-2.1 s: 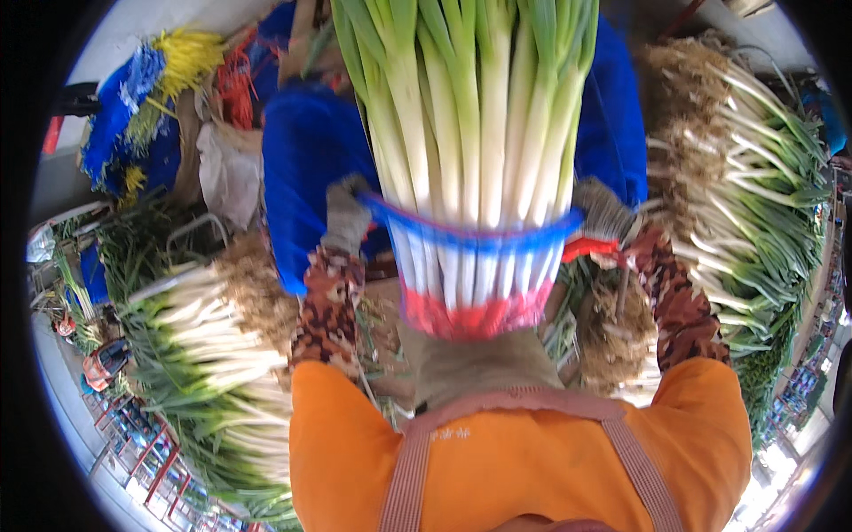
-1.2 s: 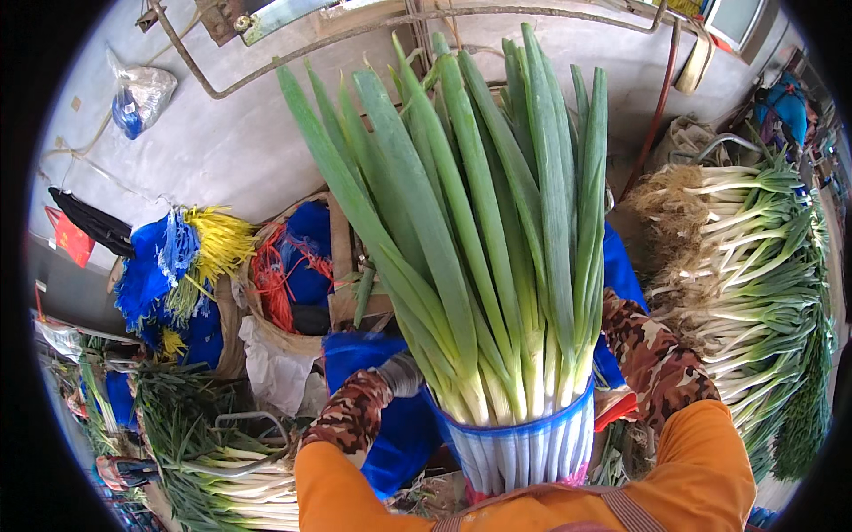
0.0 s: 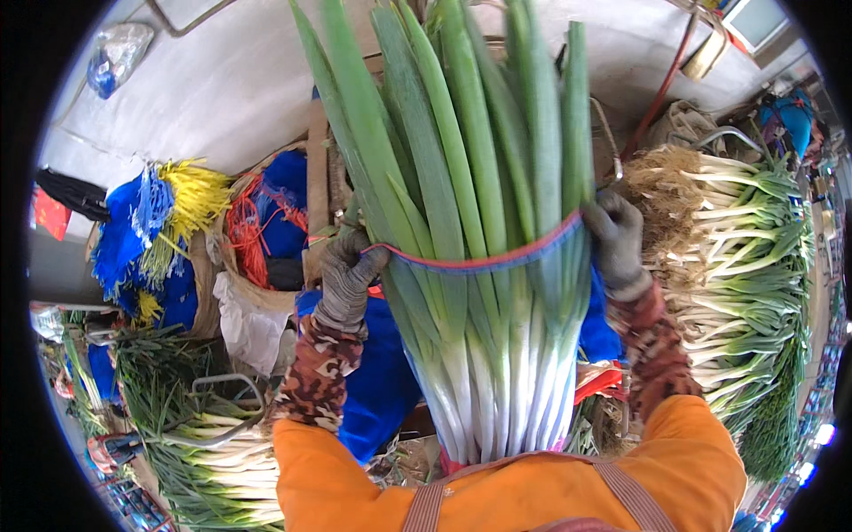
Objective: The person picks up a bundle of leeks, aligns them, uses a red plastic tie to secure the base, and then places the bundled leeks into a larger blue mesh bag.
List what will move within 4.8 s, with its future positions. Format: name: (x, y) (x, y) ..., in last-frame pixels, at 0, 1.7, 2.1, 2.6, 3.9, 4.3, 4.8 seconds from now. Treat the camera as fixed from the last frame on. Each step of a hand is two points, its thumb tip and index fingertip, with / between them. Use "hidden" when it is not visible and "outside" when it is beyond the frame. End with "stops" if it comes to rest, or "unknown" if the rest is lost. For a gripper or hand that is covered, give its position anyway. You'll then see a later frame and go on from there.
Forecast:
bundle of leeks: (479, 259) (501, 329) (506, 373) stops
mesh bag with red bottom and red drawstring: (493, 359) (506, 368) (501, 388) stops
blue mesh bag with yellow drawstring: hidden (608, 311) (591, 471) (567, 523) outside outside outside
left hand: (382, 263)/(376, 259) (501, 474)/(497, 458) (568, 508)/(569, 498) outside outside outside outside
right hand: (582, 215)/(586, 225) (629, 352)/(631, 348) (577, 520)/(583, 512) (603, 516)/(613, 493) outside/(681, 527) outside (667, 514)/(668, 494)

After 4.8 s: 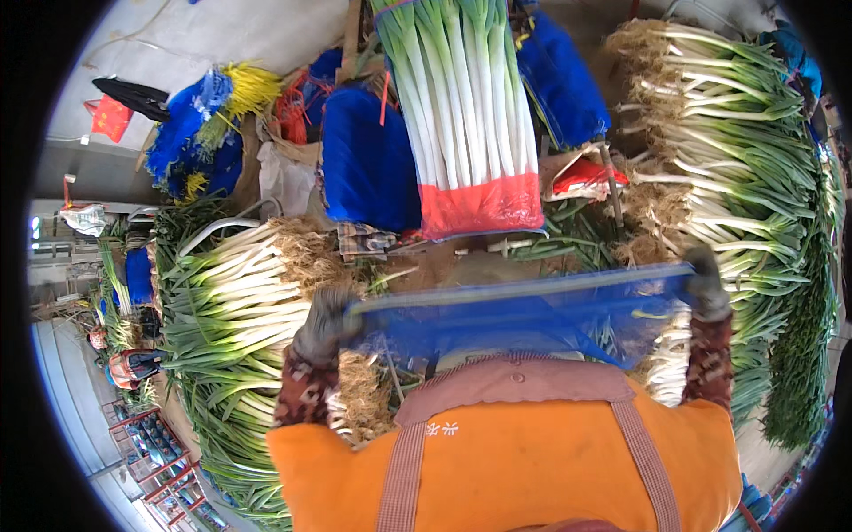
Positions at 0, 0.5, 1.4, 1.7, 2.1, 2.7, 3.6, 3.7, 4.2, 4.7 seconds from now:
bundle of leeks: (457, 80) (457, 80) (455, 91) (459, 92) (446, 72) (430, 33) outside outside (449, 7) (470, 28)
blue mesh bag with yellow drawstring: (519, 319) (492, 266) (479, 204) (488, 199) (483, 179) (476, 162) (461, 98) (459, 99) (464, 109) (468, 118)
left hand: (360, 322)/(372, 316) (418, 195)/(422, 201) (396, 142)/(397, 129) (421, 182)/(416, 168) (398, 129)/(398, 129) (389, 116)/(390, 101) (383, 38)/(383, 43) (385, 36)/(383, 38) unknown
right hand: (687, 289)/(680, 265) (544, 214)/(541, 212) (554, 174)/(546, 157) (548, 115)/(545, 108) (543, 101)/(537, 96) (537, 88)/(524, 78) (503, 7)/(508, 10) outside/(502, 0) (532, 110)/(527, 107) (532, 173)/(508, 179)

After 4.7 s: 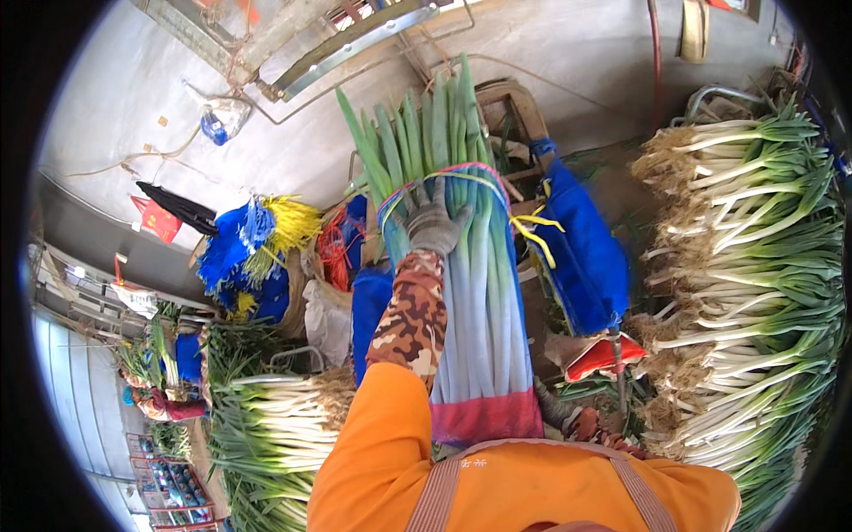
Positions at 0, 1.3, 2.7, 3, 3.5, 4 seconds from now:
bundle of leeks: (463, 253) (450, 247) (450, 248) (430, 252) (438, 259) (436, 267)
mesh bag with red bottom and red drawstring: (479, 313) (466, 300) (466, 289) (449, 285) (454, 292) (457, 301)
blue mesh bag with yellow drawstring: (479, 319) (466, 301) (463, 294) (433, 288) (437, 296) (435, 305)
metal cutter blade on a swing frame: (353, 47) (402, 95) (378, 166) stops
left hand: (471, 209)/(440, 177) (466, 217)/(443, 188) (483, 231)/(459, 205) (413, 281)/(412, 275) (411, 252)/(415, 249) (415, 268)/(420, 265)
right hand: (537, 378)/(518, 374) (597, 302)/(608, 300) (562, 236)/(563, 222) (436, 213)/(427, 192) (441, 208)/(437, 187) (437, 210)/(436, 189)

